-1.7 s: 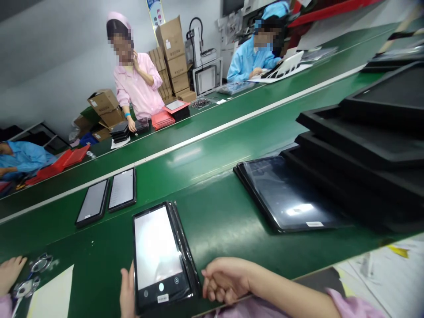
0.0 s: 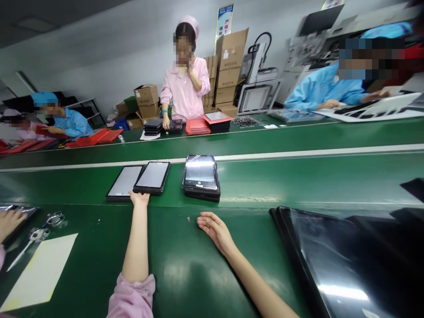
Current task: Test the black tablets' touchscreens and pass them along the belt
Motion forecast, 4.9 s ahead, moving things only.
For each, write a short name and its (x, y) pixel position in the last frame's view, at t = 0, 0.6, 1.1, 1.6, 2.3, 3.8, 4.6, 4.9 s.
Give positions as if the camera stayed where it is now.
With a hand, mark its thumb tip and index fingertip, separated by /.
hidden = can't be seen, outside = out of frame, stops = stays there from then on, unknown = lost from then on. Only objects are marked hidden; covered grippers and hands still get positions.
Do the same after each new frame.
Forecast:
black tablet: (125, 182) (130, 179) (136, 176) (147, 190) (167, 247) hidden (164, 249) (165, 250)
black tablet: (152, 176) (158, 178) (163, 177) (179, 186) (234, 267) stops
left hand: (129, 191)/(138, 185) (132, 193)/(139, 190) (133, 189)/(142, 186) (155, 198)/(165, 197) outside unknown
right hand: (205, 218)/(202, 215) (205, 218)/(202, 215) (205, 219)/(202, 215) (209, 214)/(209, 212) (257, 259)/(243, 267) (223, 236)/(218, 236) (204, 229)/(203, 216) (223, 225)/(220, 211)

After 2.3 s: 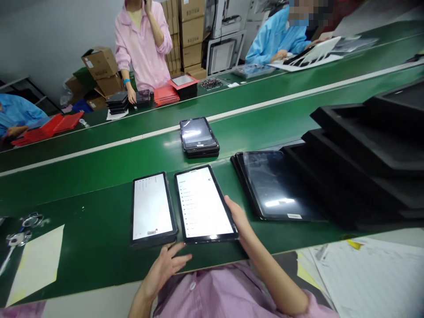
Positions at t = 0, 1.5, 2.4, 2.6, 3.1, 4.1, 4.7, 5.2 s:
right hand: (221, 193)/(213, 202) (196, 186)/(193, 187) (181, 185)/(179, 176) (194, 177)/(193, 168) (188, 201)/(183, 199) (194, 199)/(186, 195) (203, 191)/(197, 197) (194, 205)/(192, 211)

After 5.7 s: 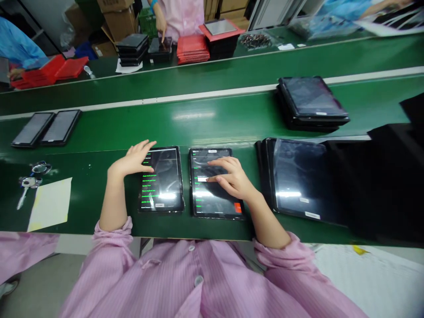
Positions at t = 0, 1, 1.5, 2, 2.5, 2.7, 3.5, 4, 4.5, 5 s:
black tablet: (216, 183) (216, 183) (216, 183) (215, 183) (215, 184) (216, 184) (214, 184) stops
left hand: (155, 171)/(156, 144) (149, 175)/(151, 143) (155, 168)/(152, 141) (178, 166)/(181, 147) (182, 170)/(184, 151) (174, 162)/(174, 151) (180, 142)/(181, 146) (178, 141)/(179, 146) (183, 152)/(189, 150) (180, 151)/(184, 153)
right hand: (216, 177)/(206, 181) (215, 173)/(206, 176) (214, 174)/(206, 177) (235, 154)/(224, 148) (239, 151)/(223, 155) (241, 151)/(225, 151) (241, 150)/(224, 151) (240, 148)/(229, 147) (242, 145)/(225, 149) (248, 146)/(228, 139)

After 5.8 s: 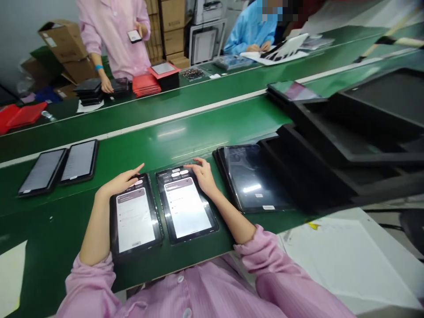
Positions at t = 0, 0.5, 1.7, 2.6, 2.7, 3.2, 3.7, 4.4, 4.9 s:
left hand: (140, 178)/(143, 165) (140, 189)/(146, 173) (144, 199)/(151, 189) (145, 198)/(151, 186) (145, 198)/(151, 185) (144, 198)/(151, 186) (144, 198)/(145, 177) (144, 197)/(145, 177) (115, 194)/(109, 181)
right hand: (193, 166)/(185, 167) (186, 177)/(190, 156) (194, 182)/(199, 179) (196, 180)/(195, 176) (196, 180)/(195, 175) (196, 180)/(196, 176) (196, 180)/(197, 176) (195, 179)/(197, 175) (201, 178)/(205, 171)

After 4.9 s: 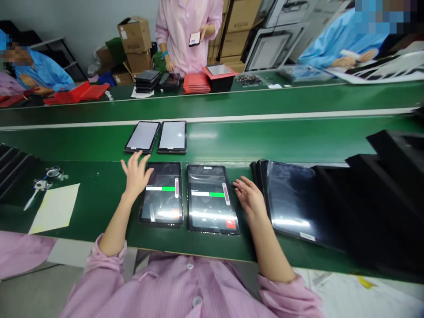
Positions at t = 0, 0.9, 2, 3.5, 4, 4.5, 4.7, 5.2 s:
black tablet: (211, 199) (211, 199) (211, 199) hidden (153, 202) (153, 182) (144, 152) (168, 130)
black tablet: (142, 136) (142, 136) (142, 136) (142, 136) (142, 136) (142, 136) (142, 136) (213, 128)
black tablet: (173, 136) (173, 136) (173, 136) (173, 136) (173, 136) (173, 136) (173, 136) (242, 129)
left hand: (154, 169)/(151, 158) (142, 206)/(131, 199) (143, 204)/(131, 190) (145, 188)/(146, 183) (137, 191)/(145, 185) (158, 215)/(158, 209) (148, 178)/(142, 171) (188, 147)/(189, 145)
right hand: (236, 183)/(240, 178) (208, 226)/(197, 229) (219, 206)/(213, 200) unknown

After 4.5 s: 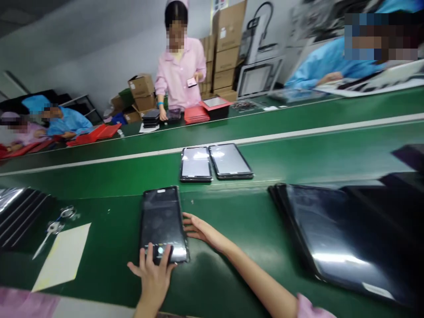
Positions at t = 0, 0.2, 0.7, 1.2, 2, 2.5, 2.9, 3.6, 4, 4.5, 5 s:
black tablet: (163, 225) (153, 191) (175, 175) stops
black tablet: (196, 163) (196, 163) (207, 162) (208, 168) (181, 244) stops
black tablet: (230, 161) (230, 161) (240, 159) (241, 161) (241, 242) (241, 242) (241, 242) (241, 242) (241, 242) (241, 241) (239, 246)
left hand: (171, 262)/(170, 252) (157, 213)/(151, 205) (196, 177)/(196, 175) (191, 182)/(198, 183) (153, 295)/(154, 285) (173, 289)/(170, 264) (160, 284)/(153, 255) (160, 268)/(154, 249) (168, 263)/(161, 240) (166, 254)/(157, 231) (205, 235)/(204, 207)
right hand: (189, 218)/(180, 217) (213, 191)/(210, 190) (254, 172)/(246, 172) (245, 170)/(242, 173) outside (257, 266)/(250, 256) (256, 270)/(246, 252) (261, 266)/(251, 242) (244, 251)/(234, 235) (261, 227)/(258, 210) (236, 205)/(230, 201)

